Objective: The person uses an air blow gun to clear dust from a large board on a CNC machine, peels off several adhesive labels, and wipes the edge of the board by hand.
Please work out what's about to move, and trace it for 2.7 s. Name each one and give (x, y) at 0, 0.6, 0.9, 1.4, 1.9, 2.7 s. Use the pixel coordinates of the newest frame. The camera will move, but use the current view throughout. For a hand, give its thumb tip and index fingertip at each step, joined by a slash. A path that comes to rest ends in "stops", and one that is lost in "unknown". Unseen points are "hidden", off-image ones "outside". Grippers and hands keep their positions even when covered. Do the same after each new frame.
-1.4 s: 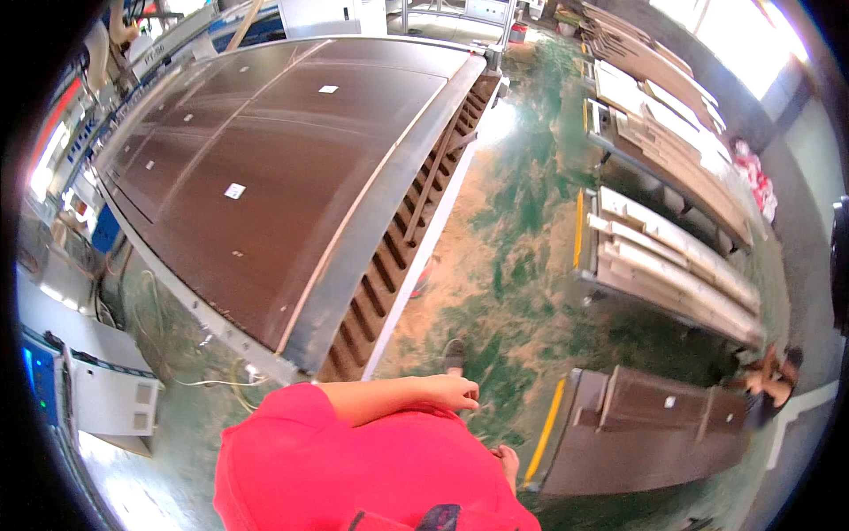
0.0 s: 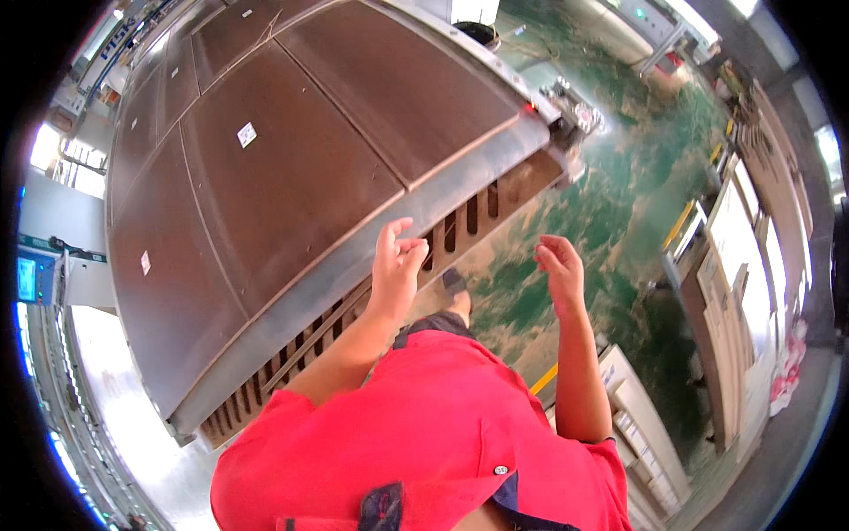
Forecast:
narrow dark brown wood panel: (395, 80) (395, 80) (382, 66) (393, 68) (402, 70) (422, 96)
left hand: (425, 246)/(413, 224) (407, 191)/(395, 174) (403, 200)/(391, 189) (415, 191)/(405, 181) (458, 196)/(434, 184) (425, 251)/(439, 251)
right hand: (543, 248)/(543, 237) (513, 152)/(510, 110) (504, 146)/(508, 105) (517, 141)/(523, 107) (515, 137)/(526, 106) (557, 166)/(557, 156)

